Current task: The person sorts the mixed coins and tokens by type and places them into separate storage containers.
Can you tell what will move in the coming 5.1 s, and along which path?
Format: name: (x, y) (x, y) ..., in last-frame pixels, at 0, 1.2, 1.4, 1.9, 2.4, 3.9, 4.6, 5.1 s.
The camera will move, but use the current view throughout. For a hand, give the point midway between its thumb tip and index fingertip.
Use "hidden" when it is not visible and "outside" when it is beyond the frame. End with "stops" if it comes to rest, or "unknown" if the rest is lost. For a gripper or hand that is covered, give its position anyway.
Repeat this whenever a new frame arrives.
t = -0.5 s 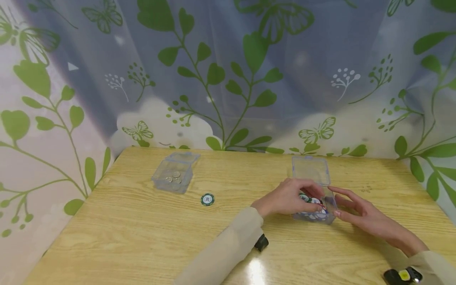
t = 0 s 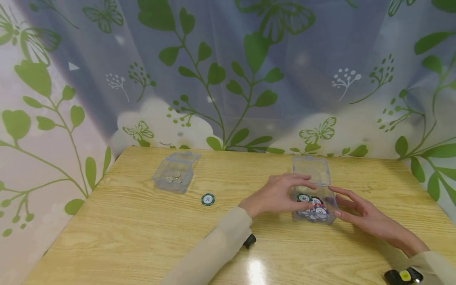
left hand: (311, 194) (274, 185) (268, 185) (250, 181) (232, 180) (209, 198) (213, 197) (213, 199)

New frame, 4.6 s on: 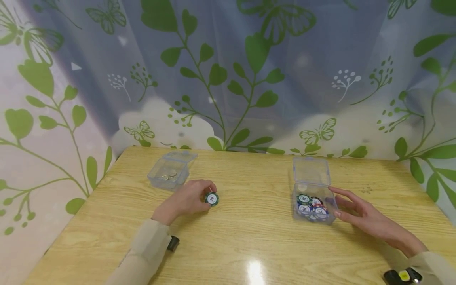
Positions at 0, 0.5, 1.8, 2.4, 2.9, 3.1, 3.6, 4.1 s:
green and white poker chip: (212, 199) (211, 201) (240, 195) (276, 195) (300, 194) (304, 195) (307, 197) (314, 202)
left hand: (213, 197) (214, 199) (242, 195) (275, 193) (298, 194) (302, 194) (306, 195) (306, 195)

